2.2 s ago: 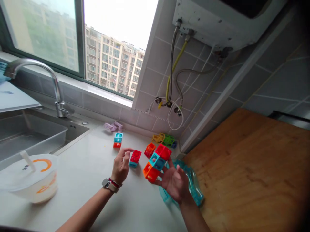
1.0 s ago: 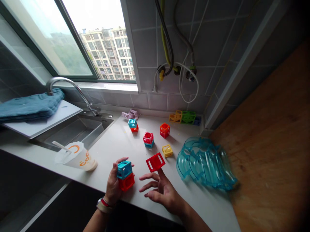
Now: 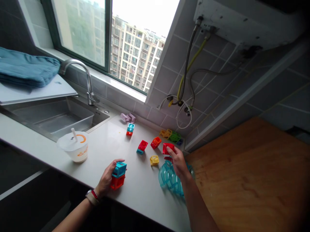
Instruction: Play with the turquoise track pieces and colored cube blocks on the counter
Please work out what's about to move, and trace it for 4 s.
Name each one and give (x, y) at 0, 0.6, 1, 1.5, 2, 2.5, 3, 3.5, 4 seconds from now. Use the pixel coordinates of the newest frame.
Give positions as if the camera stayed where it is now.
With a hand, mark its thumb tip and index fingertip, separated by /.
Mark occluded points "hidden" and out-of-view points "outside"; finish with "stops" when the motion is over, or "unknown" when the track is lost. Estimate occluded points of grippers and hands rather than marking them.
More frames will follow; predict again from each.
red cube block: (168, 149) (160, 136) stops
turquoise cube block: (120, 169) (118, 171) (118, 171) (125, 179) (141, 168) (142, 168) (141, 171) stops
orange cube block: (117, 182) (116, 182) (116, 183) (118, 192) (122, 185) (118, 183) (119, 161) (129, 134) (128, 120)
left hand: (116, 162)/(123, 162) (115, 163)/(123, 162) (115, 164)/(123, 163) (129, 173)/(129, 164) (116, 166)/(124, 159) (118, 170)/(120, 171) (112, 152)/(122, 154) (129, 132)/(125, 131) (131, 121)/(125, 116)
right hand: (168, 147)/(165, 147) (157, 138)/(161, 133) (155, 139)/(161, 132) (128, 189)/(129, 171) (145, 168)/(139, 165) (144, 169)/(141, 162) (143, 171)/(141, 169) stops

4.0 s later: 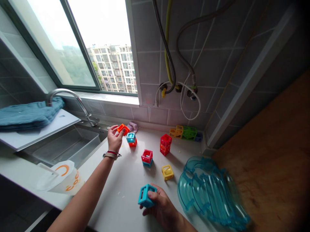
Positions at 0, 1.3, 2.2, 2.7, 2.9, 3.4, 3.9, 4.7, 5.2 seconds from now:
turquoise cube block: (147, 196) (148, 198) (148, 196) (148, 196) (148, 196) (148, 196) (148, 196) (149, 188) (147, 181)
orange cube block: (123, 130) (126, 132) (142, 146) (145, 149) stops
left hand: (125, 130)/(118, 127) (126, 133)/(125, 127) (142, 149)/(141, 142) (144, 152)/(146, 144) (146, 155)/(148, 146) (145, 157)/(145, 145) (147, 158)/(146, 146) (124, 144)/(130, 138) (119, 146)/(126, 144)
right hand: (148, 193)/(146, 194) (150, 193)/(148, 194) (150, 193)/(147, 193) (150, 193)/(148, 194) (150, 193)/(148, 194) (150, 192)/(148, 193) (152, 190)/(148, 193) (156, 183)/(145, 192) (153, 189)/(145, 186)

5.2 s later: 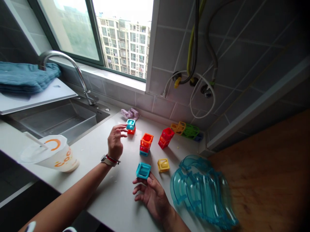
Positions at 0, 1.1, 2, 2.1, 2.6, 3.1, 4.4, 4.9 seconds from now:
turquoise cube block: (143, 171) (123, 151) (125, 135) (128, 139) (130, 149) (139, 155) (169, 128) (169, 129)
left hand: (119, 130)/(126, 129) (121, 160)/(119, 143) (131, 142)/(124, 134) (132, 145)/(126, 136) (133, 156)/(131, 145) (139, 167)/(135, 150) (164, 130)/(177, 121) (169, 168)/(177, 160)
right hand: (148, 179)/(140, 175) (144, 185)/(136, 173) (144, 185)/(134, 182) (144, 184)/(135, 182) (144, 184)/(135, 181) (145, 184)/(135, 181) (144, 184)/(136, 183) (145, 186)/(142, 196)

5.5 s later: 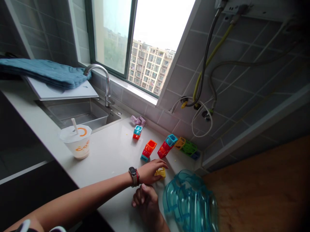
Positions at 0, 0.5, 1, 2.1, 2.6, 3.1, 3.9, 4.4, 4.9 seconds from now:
yellow cube block: (161, 173) (160, 172) (158, 169) (162, 177) (161, 176) (161, 172) (158, 166) (157, 165) (159, 170)
yellow cube block: hidden hidden hidden hidden hidden hidden (171, 169) (174, 176) (182, 174)
left hand: (162, 179)/(170, 170) (159, 179)/(169, 171) (156, 171)/(163, 163) (160, 170)/(162, 173) (162, 169)/(162, 173) (161, 167)/(161, 172) (159, 165)/(158, 175) (159, 162)/(163, 167) (160, 164)/(166, 171)
right hand: (144, 185)/(145, 202) (144, 185)/(143, 201) (151, 186)/(147, 198) unknown

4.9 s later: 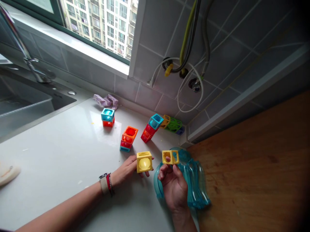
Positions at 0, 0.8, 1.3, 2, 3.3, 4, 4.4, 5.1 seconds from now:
yellow cube block: (144, 162) (144, 165) (144, 166) (144, 167) (145, 168) (145, 168) (145, 167) (145, 159)
yellow cube block: (170, 157) (169, 159) (167, 158) (167, 116) (160, 114) stops
left hand: (145, 157)/(153, 160) (141, 167)/(148, 158) (140, 169)/(148, 159) (140, 171)/(149, 162) (140, 171)/(150, 163) (141, 171)/(149, 162) (140, 171)/(149, 162) (144, 161)/(147, 152)
right hand: (175, 166)/(168, 161) (162, 179)/(161, 160) (170, 168)/(166, 158) (161, 125)/(158, 127) (156, 121)/(158, 124) (155, 119)/(157, 125) (155, 121)/(157, 125) (155, 174)/(151, 166)

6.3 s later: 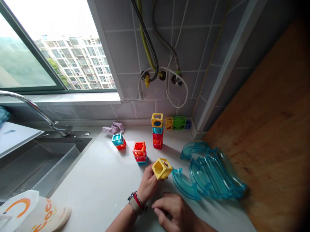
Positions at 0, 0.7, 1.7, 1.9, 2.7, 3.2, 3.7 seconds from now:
yellow cube block: (162, 169) (162, 171) (164, 173) (164, 174) (173, 178) (175, 188) (152, 198)
left hand: (164, 168)/(167, 169) (164, 170)/(165, 173) (165, 168)/(166, 171) (167, 173)/(166, 173) (171, 175)/(172, 181) (156, 188)/(160, 171) (147, 206)/(150, 184)
right hand: (158, 213)/(153, 213) (161, 202)/(158, 198) (160, 207)/(157, 181) (170, 209)/(158, 183) (176, 189)/(177, 200) (186, 175)/(164, 195) (176, 177)/(158, 188)

